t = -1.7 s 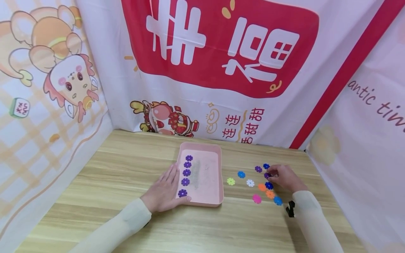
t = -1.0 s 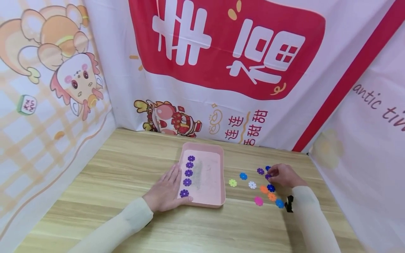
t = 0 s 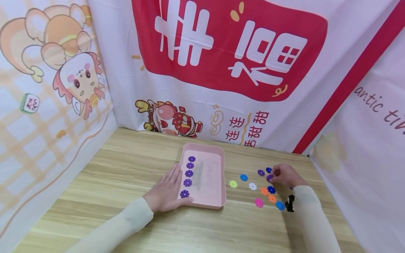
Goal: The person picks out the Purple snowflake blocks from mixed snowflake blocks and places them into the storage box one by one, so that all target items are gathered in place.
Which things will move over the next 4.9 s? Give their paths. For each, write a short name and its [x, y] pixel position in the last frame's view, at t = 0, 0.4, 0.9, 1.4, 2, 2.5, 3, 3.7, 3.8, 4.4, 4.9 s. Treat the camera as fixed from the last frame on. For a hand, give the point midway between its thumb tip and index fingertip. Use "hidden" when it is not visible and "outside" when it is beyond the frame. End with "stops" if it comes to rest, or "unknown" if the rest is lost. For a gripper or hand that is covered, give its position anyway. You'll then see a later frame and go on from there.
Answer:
purple snowflake block: [270, 178] [267, 173] [244, 168] [217, 173] [199, 191] [198, 195] stops
right hand: [267, 179] [265, 172] [243, 166] [215, 171] [196, 186] [195, 190] [206, 181] [261, 181] [270, 180] [291, 182] [289, 184]

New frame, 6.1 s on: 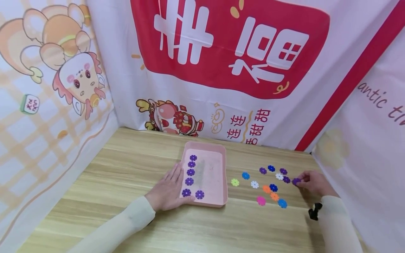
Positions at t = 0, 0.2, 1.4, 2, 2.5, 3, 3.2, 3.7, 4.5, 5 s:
purple snowflake block: [297, 181] [296, 180] [244, 164] [214, 170] [202, 179] [200, 183] stops
right hand: [294, 182] [294, 181] [242, 162] [210, 168] [198, 176] [195, 178] [195, 178] [210, 166] [259, 165] [260, 170]

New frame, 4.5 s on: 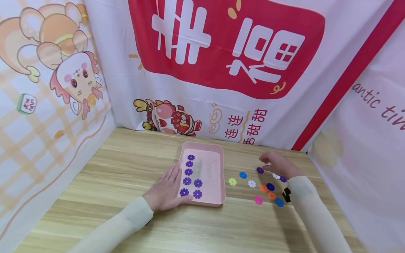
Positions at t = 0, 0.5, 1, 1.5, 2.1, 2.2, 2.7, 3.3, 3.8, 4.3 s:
purple snowflake block: [260, 170] [260, 170] [260, 170] [259, 170] [258, 169] [258, 169] [260, 170] [251, 163] [230, 159] [208, 161]
right hand: [257, 164] [257, 169] [255, 172] [254, 172] [253, 171] [253, 172] [256, 170] [247, 161] [226, 156] [206, 159]

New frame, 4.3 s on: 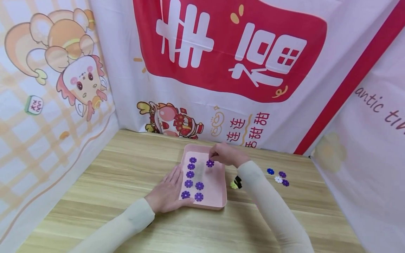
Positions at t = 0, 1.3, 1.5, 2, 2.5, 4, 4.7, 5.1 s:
purple snowflake block: [210, 163] [201, 176] stops
right hand: [207, 161] [198, 171] [200, 169] [222, 156] [263, 163] [282, 181] [284, 186] [288, 186]

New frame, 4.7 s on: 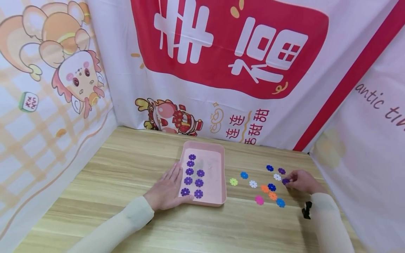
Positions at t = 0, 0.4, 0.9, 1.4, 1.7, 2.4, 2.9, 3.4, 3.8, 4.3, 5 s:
purple snowflake block: [286, 181] [289, 182] [282, 176] [255, 171] [238, 169] [204, 162] [203, 164] stops
right hand: [283, 183] [287, 183] [281, 176] [254, 169] [236, 167] [203, 159] [201, 161] [199, 161] [206, 151] [244, 156] [279, 170]

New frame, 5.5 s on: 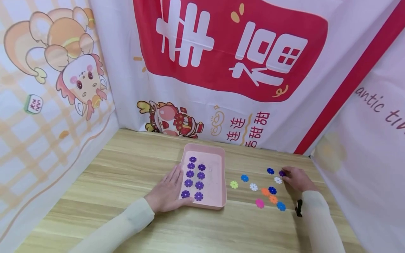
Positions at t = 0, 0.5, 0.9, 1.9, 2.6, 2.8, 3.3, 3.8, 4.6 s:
purple snowflake block: [282, 174] [282, 173] [286, 174] [253, 162] [219, 156] [212, 154] [201, 153] [202, 158] [203, 160]
right hand: [278, 174] [278, 173] [279, 177] [248, 162] [213, 155] [206, 152] [197, 151] [198, 155] [199, 158]

